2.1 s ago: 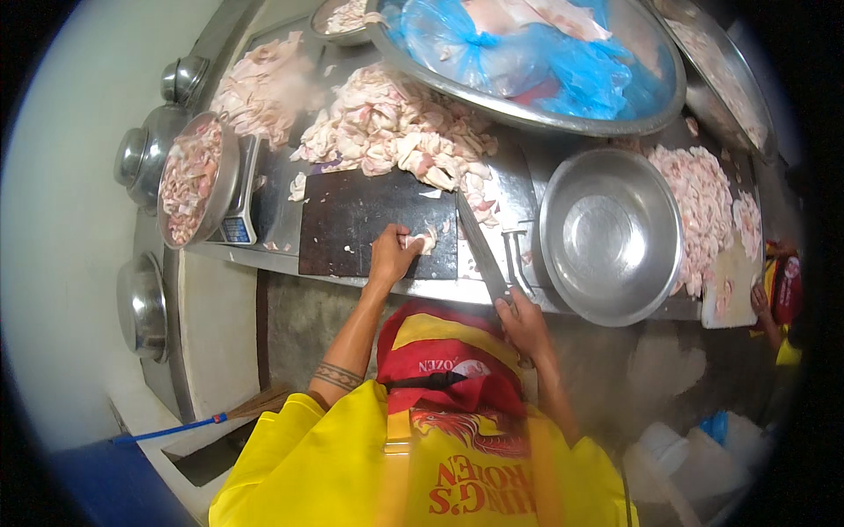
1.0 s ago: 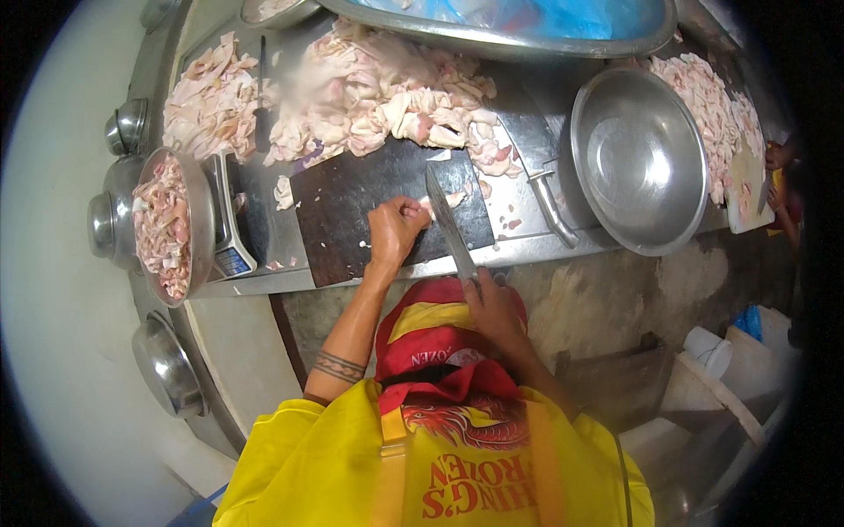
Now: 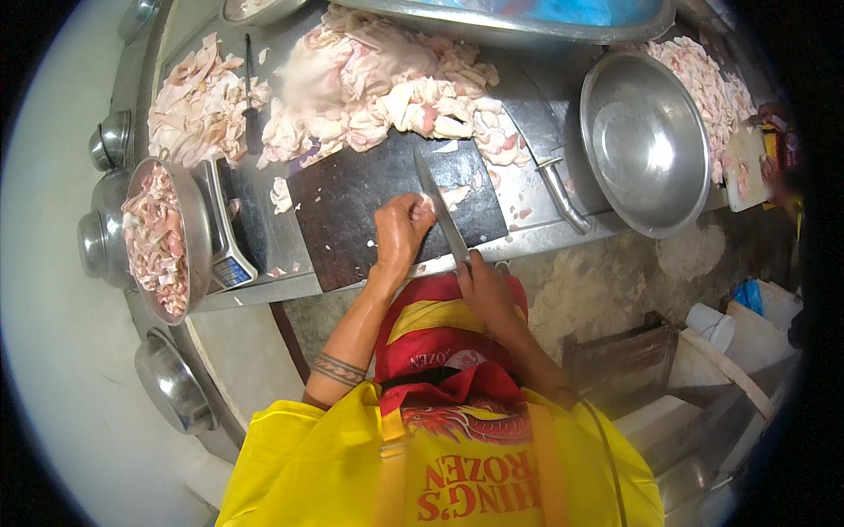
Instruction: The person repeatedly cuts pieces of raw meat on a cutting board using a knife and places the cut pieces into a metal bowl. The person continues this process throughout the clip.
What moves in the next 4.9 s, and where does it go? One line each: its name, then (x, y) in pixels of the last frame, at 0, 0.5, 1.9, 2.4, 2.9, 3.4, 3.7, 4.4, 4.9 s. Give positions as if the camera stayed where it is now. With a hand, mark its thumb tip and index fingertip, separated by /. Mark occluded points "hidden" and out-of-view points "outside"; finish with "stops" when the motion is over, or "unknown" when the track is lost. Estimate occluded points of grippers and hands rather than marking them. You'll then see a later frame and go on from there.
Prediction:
long kitchen knife: (446, 217) (452, 228) (479, 251) (481, 206) (523, 195) (496, 191) (509, 192) (504, 198) (510, 196)
small pale meat piece: (425, 204) (416, 202) (351, 204) hidden hidden hidden hidden hidden hidden
curved pink and white meat strip: hidden hidden hidden hidden hidden (422, 145) (420, 166) (415, 162) (384, 175)
left hand: (424, 208)/(417, 205) (421, 210)/(412, 202) (340, 206)/(343, 204) (203, 195)/(197, 180) (414, 126)/(404, 119) (405, 179)/(394, 176) (398, 185)/(403, 184) (416, 153)/(393, 149) (391, 178)/(399, 174)
right hand: (461, 267)/(470, 262) (479, 273)/(488, 271) (521, 292)/(529, 286) (516, 243)/(522, 237) (542, 243)/(545, 238) (527, 237)/(529, 233) (538, 240)/(539, 232) (527, 249)/(532, 240) (531, 249)/(533, 247)

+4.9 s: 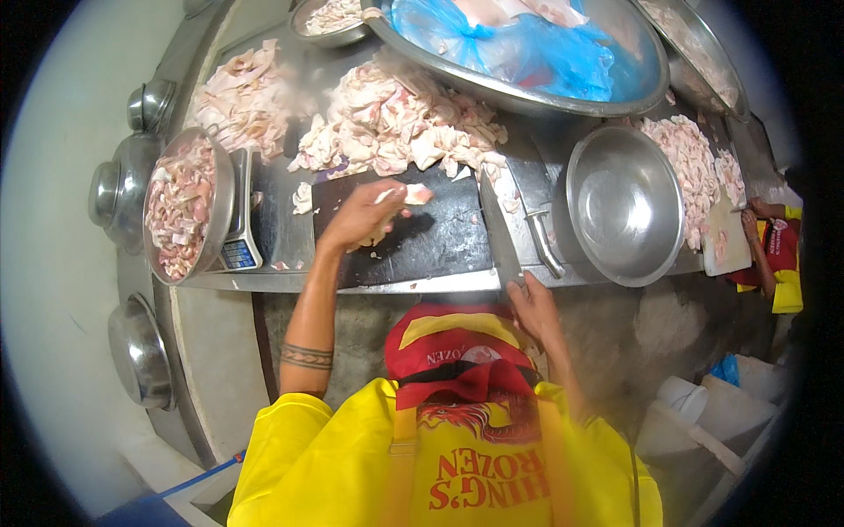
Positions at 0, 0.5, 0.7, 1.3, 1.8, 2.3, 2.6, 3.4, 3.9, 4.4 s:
long kitchen knife: (500, 237) (469, 241) (448, 239) (427, 232) (456, 258) (502, 219) (489, 239) (477, 256) (494, 259) (493, 239)
curved pink and white meat strip: (400, 196) (393, 233) (390, 237) (383, 247) (370, 223) (355, 236) (355, 236) (351, 115) hidden hidden
fatty meat slice: hidden hidden hidden hidden hidden hidden hidden hidden (371, 114) (378, 141)
left hand: (405, 200)/(411, 200) (422, 231)/(411, 231) (421, 229)/(411, 232) (422, 239)/(416, 237) (368, 222)/(364, 225) (443, 225)/(446, 211) (179, 188)/(174, 174) (351, 131)/(352, 107) (386, 113)/(367, 125) (371, 150)/(378, 140)
right hand: (511, 284)/(513, 285) (479, 273)/(486, 268) (469, 280)/(477, 275) (461, 283)/(458, 270) (496, 307)/(495, 299) (508, 263)/(518, 249) (500, 282)/(504, 281) (487, 302)/(496, 300) (506, 307)/(514, 305) (510, 288)/(517, 285)

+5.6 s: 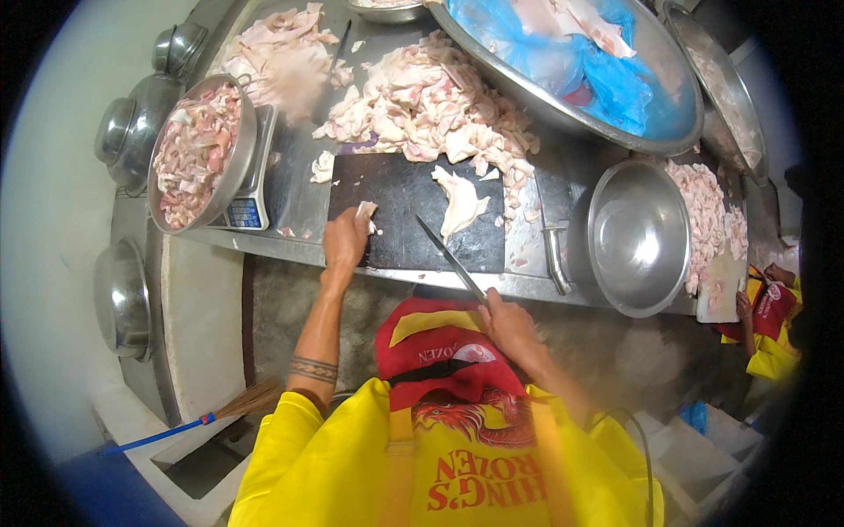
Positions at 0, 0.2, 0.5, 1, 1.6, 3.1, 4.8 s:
long kitchen knife: (455, 263) (509, 215) (494, 211) (471, 250) (466, 255) (423, 261) (448, 268)
fatty meat slice: (367, 215) (375, 217) (433, 210) (411, 235) (412, 218) (410, 246) (348, 236)
large white fat trimming: (459, 202) (478, 167) (483, 173) stops
left hand: (370, 213)/(363, 220) (377, 215)/(367, 219) (429, 215)/(421, 212) (407, 244)/(403, 236) (410, 231)/(398, 227) (402, 254)/(406, 265) (331, 250)/(345, 258)
right hand: (485, 302)/(493, 297) (517, 263)/(525, 257) (511, 259)/(519, 256) (490, 294)/(497, 290) (484, 297)/(492, 288) (452, 291)/(479, 297) (479, 300)/(506, 301)

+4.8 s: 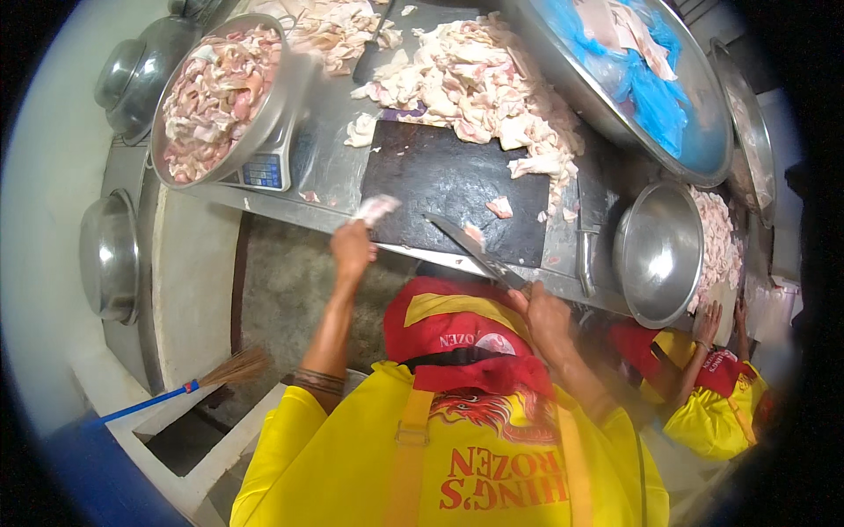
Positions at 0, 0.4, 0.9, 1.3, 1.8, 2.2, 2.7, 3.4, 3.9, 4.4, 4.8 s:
long kitchen knife: (480, 256) (506, 194) (553, 206) (543, 225) (538, 228) (523, 241) (476, 237) (478, 256) (477, 250) (531, 196) (507, 227)
fatty meat slice: (377, 208) (299, 185) hidden hidden hidden hidden hidden hidden hidden hidden hidden
small pink meat scrap: (500, 207) (500, 207) (500, 207) (512, 204) (450, 188) (454, 190) (462, 219) (455, 220) (443, 214) hidden hidden
left hand: (358, 222)/(371, 232) (268, 203)/(275, 189) (310, 135)/(304, 112) (494, 203)/(496, 196) (435, 191)/(420, 186) (436, 190)/(427, 187) (449, 217)/(444, 228) (451, 217)/(436, 221) (434, 206)/(424, 209) (438, 232)/(444, 221) (215, 114)/(219, 111)
right hand: (509, 292)/(532, 296) (530, 240)/(526, 272) (566, 257)/(551, 289) (557, 277)/(541, 307) (552, 283)/(537, 312) (546, 285)/(541, 315) (507, 279)/(507, 292) (503, 301)/(518, 315) (505, 293)/(518, 302) (557, 245)/(556, 270) (529, 267)/(544, 282)

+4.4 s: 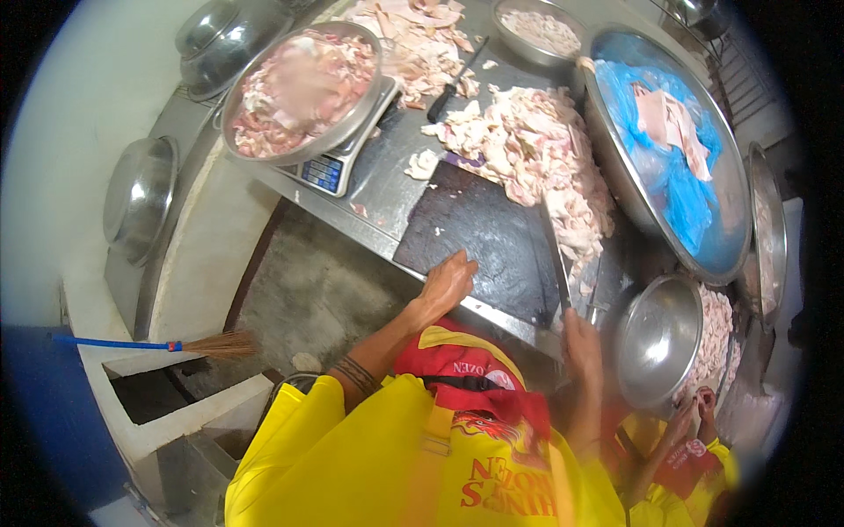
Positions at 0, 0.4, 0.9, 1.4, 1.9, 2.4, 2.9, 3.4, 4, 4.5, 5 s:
long kitchen knife: (557, 263) (528, 287) (524, 295) (520, 303) (516, 305) (536, 302) (544, 309) (538, 308) (524, 311) (520, 319) (519, 320)
long white fat strip: hidden hidden hidden hidden hidden (518, 199) (519, 240) (503, 207) hidden hidden hidden
left hand: (467, 275)/(474, 266) (306, 105)/(308, 103) (431, 175)/(438, 159) (453, 142)/(456, 129) (451, 147)/(453, 144) (492, 217)/(503, 196) (508, 260)/(506, 250) (502, 168)/(505, 166) (508, 204)/(514, 180) (562, 162)/(575, 152) (530, 187)/(545, 166)
right hand: (568, 312)/(562, 335) (538, 326)/(547, 344) (527, 340)/(538, 356) (515, 355)/(525, 372) (512, 356)/(519, 373) (528, 346)/(528, 363) (534, 354)/(528, 369) (532, 348)/(530, 357) (519, 357)/(527, 368) (508, 369)/(519, 381) (513, 369)/(523, 368)

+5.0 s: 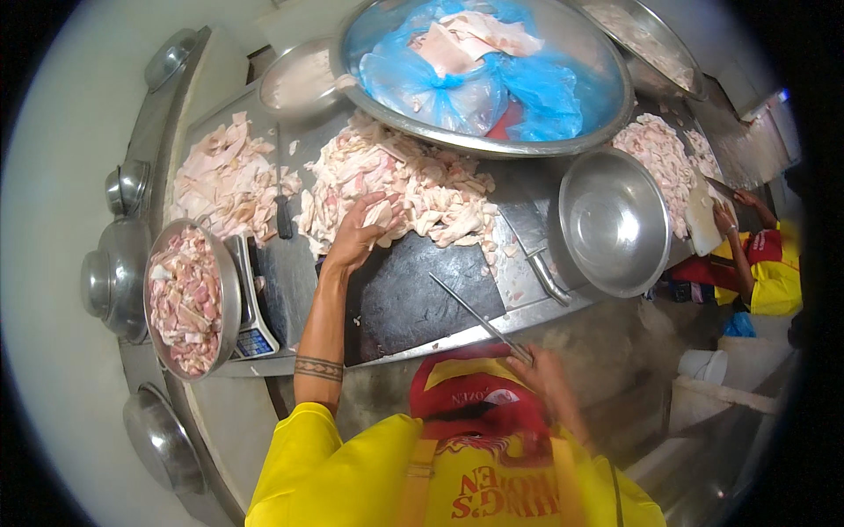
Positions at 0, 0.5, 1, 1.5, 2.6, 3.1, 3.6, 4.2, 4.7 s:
long kitchen knife: (481, 320) (485, 316) (484, 310) (470, 304) (458, 299) (465, 305) (479, 297) (481, 300) (491, 298)
small fatty meat scrap: hidden hidden hidden hidden hidden (380, 234) (422, 262) hidden hidden
left hand: (388, 226)/(387, 197) (407, 188)/(391, 168) (432, 186)/(428, 181) (407, 202)/(410, 179) (335, 203)/(330, 192) (376, 233)/(374, 216) (423, 268)/(426, 250) (374, 171)/(370, 156) (341, 165)/(338, 171)
right hand: (509, 361)/(521, 349) (520, 346)/(534, 338) (526, 338)/(538, 328) (515, 333)/(529, 323) (486, 344)/(499, 330) (494, 350)/(499, 333) (502, 341)/(505, 333) (514, 341)/(516, 330) (528, 335)/(527, 324)

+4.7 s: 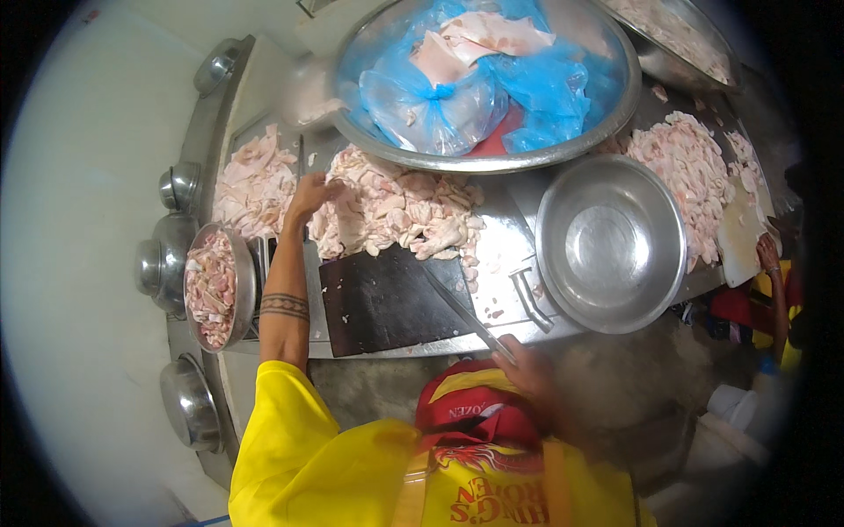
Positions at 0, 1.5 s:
long kitchen knife: (466, 314) (438, 313)
left hand: (340, 180)/(340, 184) (329, 198)/(330, 194)
right hand: (497, 356)/(502, 344) (454, 358)/(471, 342)

